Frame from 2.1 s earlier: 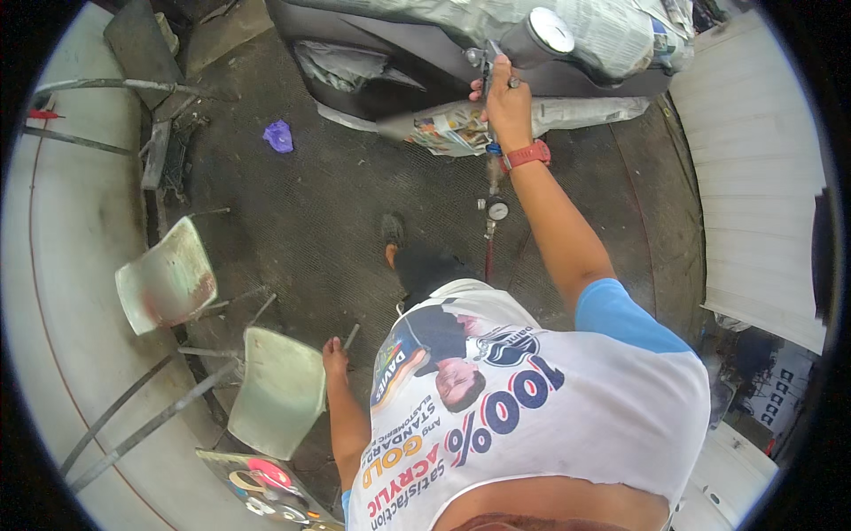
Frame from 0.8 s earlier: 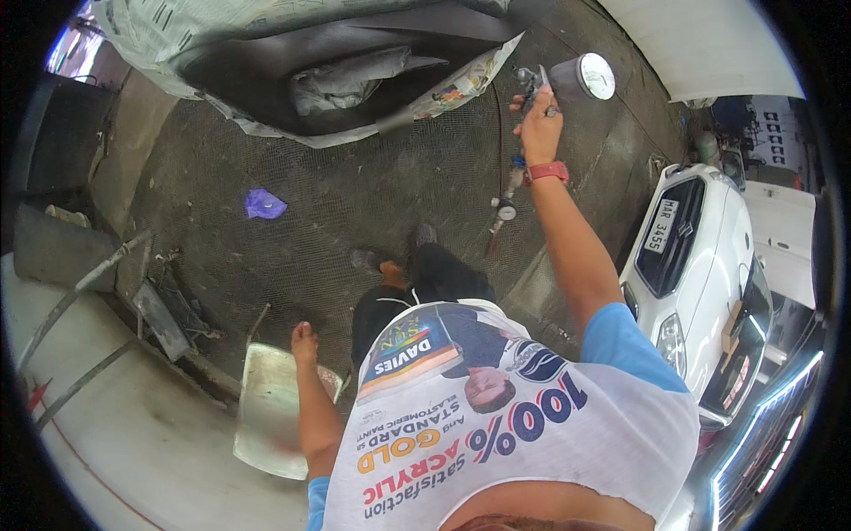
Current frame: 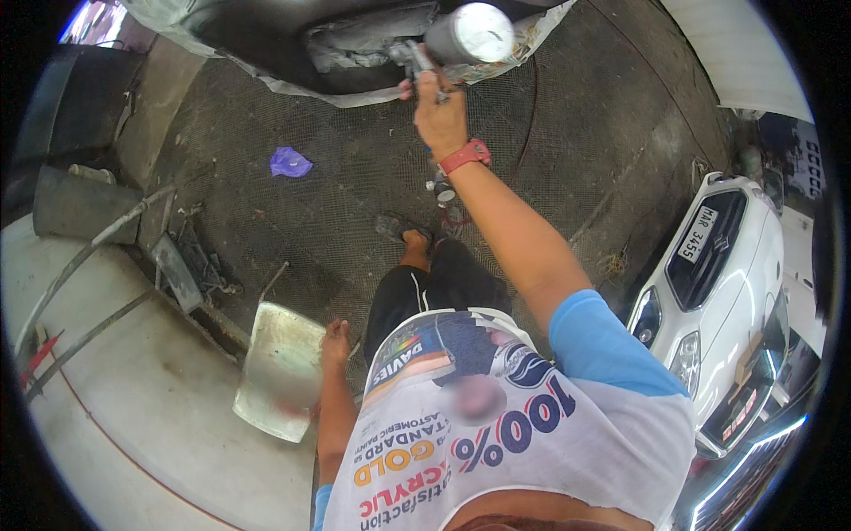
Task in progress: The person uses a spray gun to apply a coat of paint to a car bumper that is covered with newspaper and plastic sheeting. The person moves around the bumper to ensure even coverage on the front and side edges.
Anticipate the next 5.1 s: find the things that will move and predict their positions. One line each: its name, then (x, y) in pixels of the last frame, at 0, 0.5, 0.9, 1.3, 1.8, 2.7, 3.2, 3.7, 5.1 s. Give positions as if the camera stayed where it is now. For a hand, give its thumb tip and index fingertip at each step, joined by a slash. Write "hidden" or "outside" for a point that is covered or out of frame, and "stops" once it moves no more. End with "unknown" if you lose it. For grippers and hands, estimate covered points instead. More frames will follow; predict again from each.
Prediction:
metal spray gun with paint cup: (439, 56) (576, 78) (570, 47) (618, 47) (569, 38) (548, 66) (529, 84) (460, 80) (460, 70)
red air hose: (455, 219) (494, 218) (539, 226) (550, 220) (539, 211) (487, 191) (436, 184) (410, 201) (401, 197)
left hand: (344, 323)/(340, 323) (356, 316)/(348, 313) (369, 312)/(359, 310) (392, 325)/(385, 328) (429, 316)/(423, 317) (395, 325)/(398, 324) (338, 198)/(330, 190) (342, 182)/(332, 174) (340, 180)/(329, 173)
right hand: (422, 72)/(417, 51) (570, 77)/(546, 75) (595, 37)/(555, 47) (629, 47)/(595, 50) (597, 6)/(563, 6) (549, 74)/(528, 68) (539, 92)/(519, 72) (461, 91)/(445, 71) (462, 79)/(445, 61)

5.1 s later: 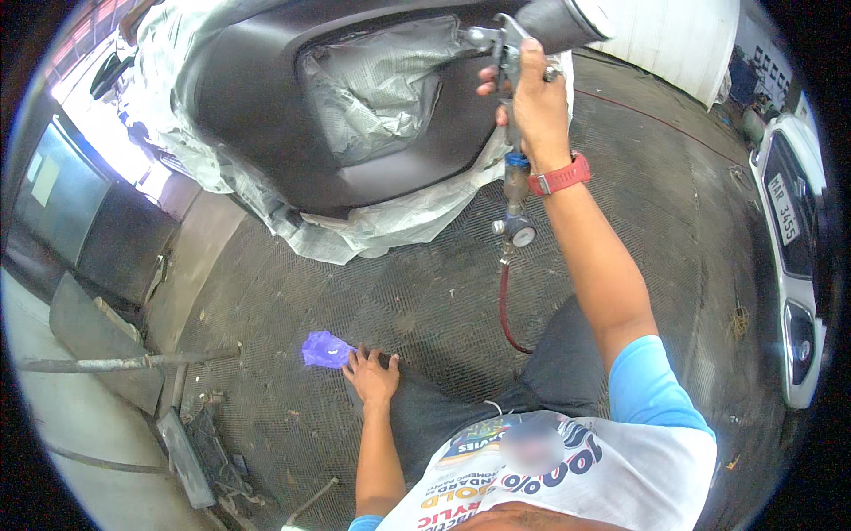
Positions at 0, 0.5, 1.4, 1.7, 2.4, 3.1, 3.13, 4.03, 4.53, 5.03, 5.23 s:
metal spray gun with paint cup: (519, 46) (374, 68) (357, 129) (381, 127) (413, 183) (496, 185) (481, 187) (445, 249) (475, 245) (516, 225) (542, 190)
red air hose: (505, 325) (501, 323) (508, 325) (442, 351) (485, 389) (506, 384) (501, 385) (580, 256) (597, 262) (620, 270) (632, 267)
left hand: (395, 358)/(379, 351) (399, 358)/(382, 349) (410, 351)/(394, 341) (408, 351)/(393, 343) (408, 355)/(393, 345) (406, 356)/(391, 346) (407, 356)/(392, 346) (396, 362)/(380, 354) (392, 366)/(377, 357) (396, 363)/(382, 354) (402, 362)/(387, 352)
right hand: (529, 42)/(494, 58) (372, 56)/(363, 74) (363, 144)/(363, 144) (385, 56)/(353, 96) (419, 185)/(398, 204) (499, 191)/(478, 203) (486, 195)/(465, 207) (429, 272)/(427, 246) (459, 263)/(459, 234) (511, 243)/(504, 219) (541, 208)/(530, 189)

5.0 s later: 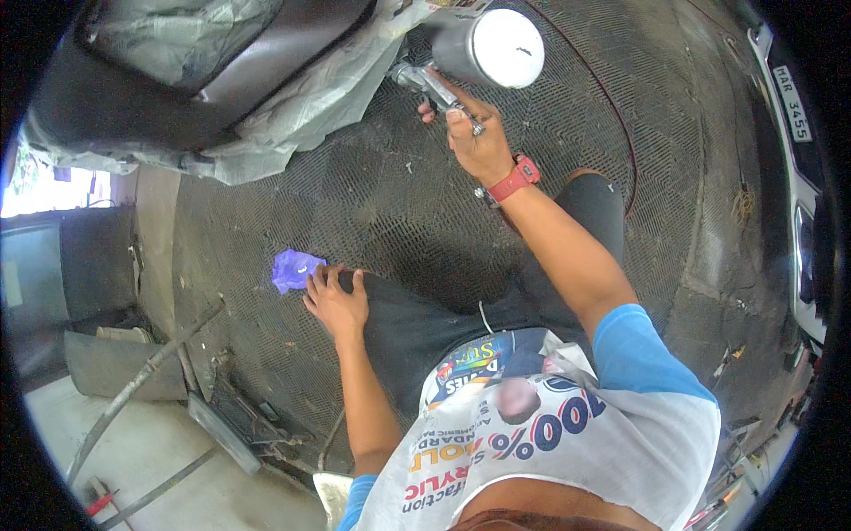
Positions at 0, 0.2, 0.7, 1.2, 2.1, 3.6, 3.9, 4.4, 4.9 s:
metal spray gun with paint cup: (452, 77) (482, 23) outside outside outside outside outside outside outside
red air hose: (622, 133) (640, 131) (608, 155) (625, 158) (659, 193) (614, 232) (641, 241) (647, 252) (655, 249)
left hand: (357, 275)/(339, 268) (363, 273)/(344, 265) (366, 282)/(346, 275) (350, 315)/(330, 311) (350, 315)/(330, 314) (356, 291)/(334, 287) stops
right hand: (448, 105)/(432, 72) (485, 48)/(464, 24) unknown

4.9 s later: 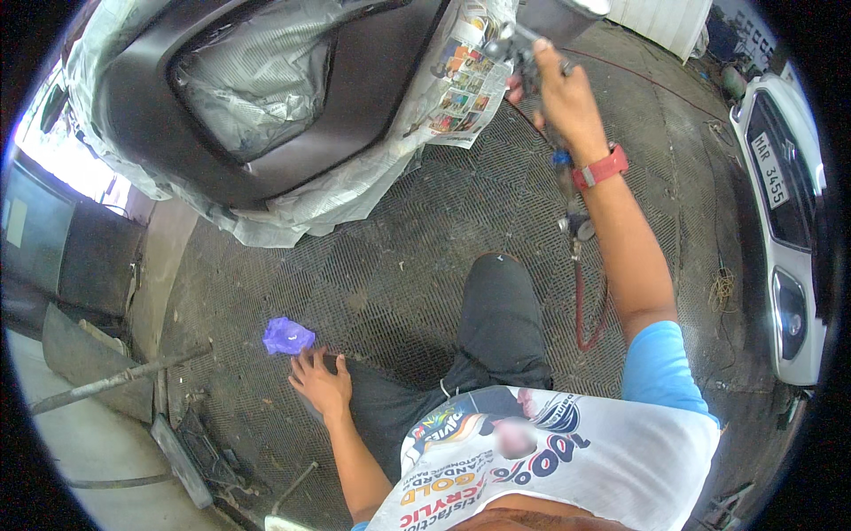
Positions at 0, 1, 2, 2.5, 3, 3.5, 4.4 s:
metal spray gun with paint cup: (535, 42) (404, 9) (251, 312) (208, 279) (225, 292) (181, 270) (173, 257)
red air hose: (582, 335) (473, 242) (376, 392) (375, 380) (385, 363) (405, 353) (399, 358)
left hand: (339, 359)/(321, 351) (345, 337)/(325, 324) (260, 314)/(268, 308) (213, 287)/(230, 288) (227, 296)/(239, 297) (189, 277)/(206, 276) (181, 266)/(198, 264)
right hand: (533, 43)/(514, 70) outside (483, 323)/(478, 283) (496, 312)/(490, 288) (504, 312)/(498, 290) (511, 315)/(507, 293) (509, 315)/(505, 292)

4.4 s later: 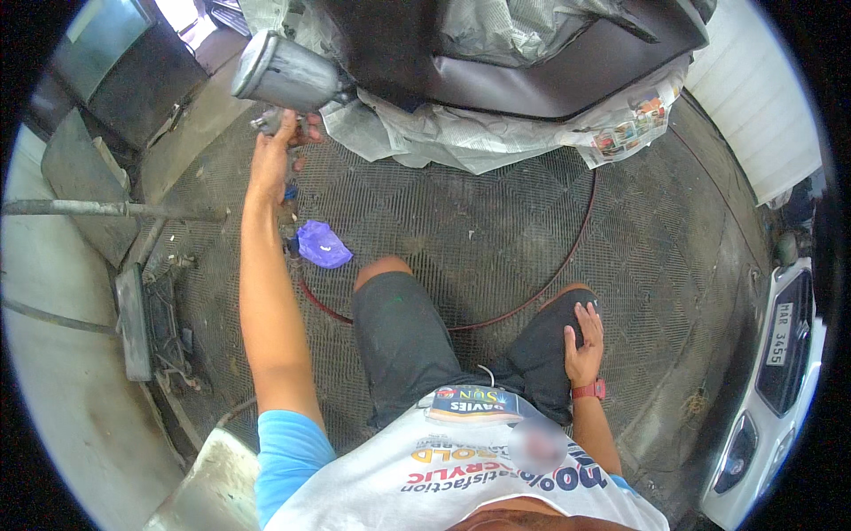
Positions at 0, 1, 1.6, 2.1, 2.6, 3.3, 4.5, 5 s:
metal spray gun with paint cup: (286, 96) (276, 75) (271, 68) (231, 44) (243, 34) (212, 20) outside outside
red air hose: (485, 323) (480, 314) (479, 309) (469, 303) (465, 300) (459, 293) (449, 284) (440, 275)
left hand: (292, 111)/(307, 120) (283, 88)/(299, 98) (275, 84)/(294, 93) (239, 56)/(261, 70) (252, 45)/(279, 60) (214, 31)/(230, 44) (204, 2)/(220, 15) outside

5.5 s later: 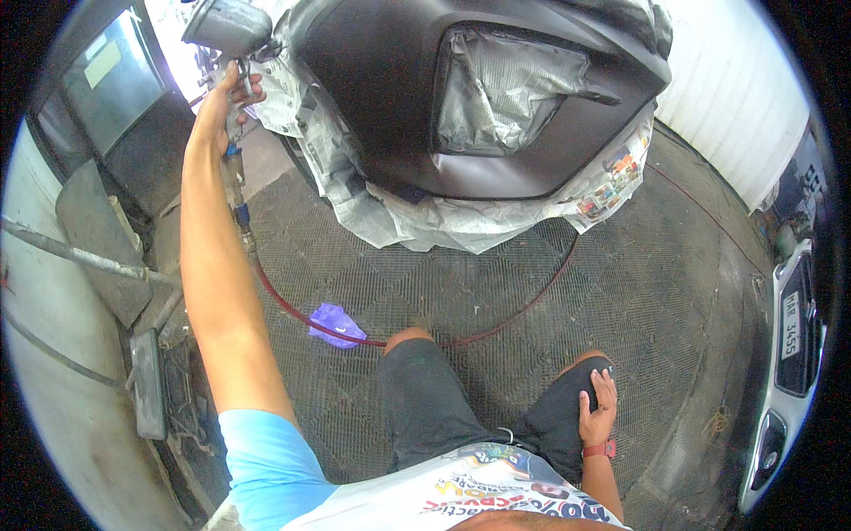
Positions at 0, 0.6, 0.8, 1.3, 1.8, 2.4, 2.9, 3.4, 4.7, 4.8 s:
metal spray gun with paint cup: (233, 50) (241, 35) (254, 15) (230, 24) (275, 41) (231, 87) (309, 115) (531, 221) (515, 135) (513, 134)
red air hose: (452, 341) (453, 343) (449, 338) (454, 342) (456, 349) (456, 359) (459, 363) (463, 368) (493, 388) (490, 389)
left hand: (236, 62)/(256, 78) (244, 51)/(261, 67) (258, 4)/(279, 22) (228, 34)/(247, 51) (276, 49)/(307, 63) (234, 99)/(253, 110) (306, 131)/(322, 148) (490, 205)/(510, 216) (516, 392)/(502, 385) (514, 393)/(500, 386)
right hand: (585, 395)/(594, 375) (589, 396)/(598, 376) (586, 393)/(595, 373) (580, 390)/(588, 371) (579, 388)/(586, 369) (579, 389)/(587, 369) (562, 364)/(573, 344) (504, 250)/(527, 211) (521, 135)/(494, 133) (515, 138)/(491, 132)

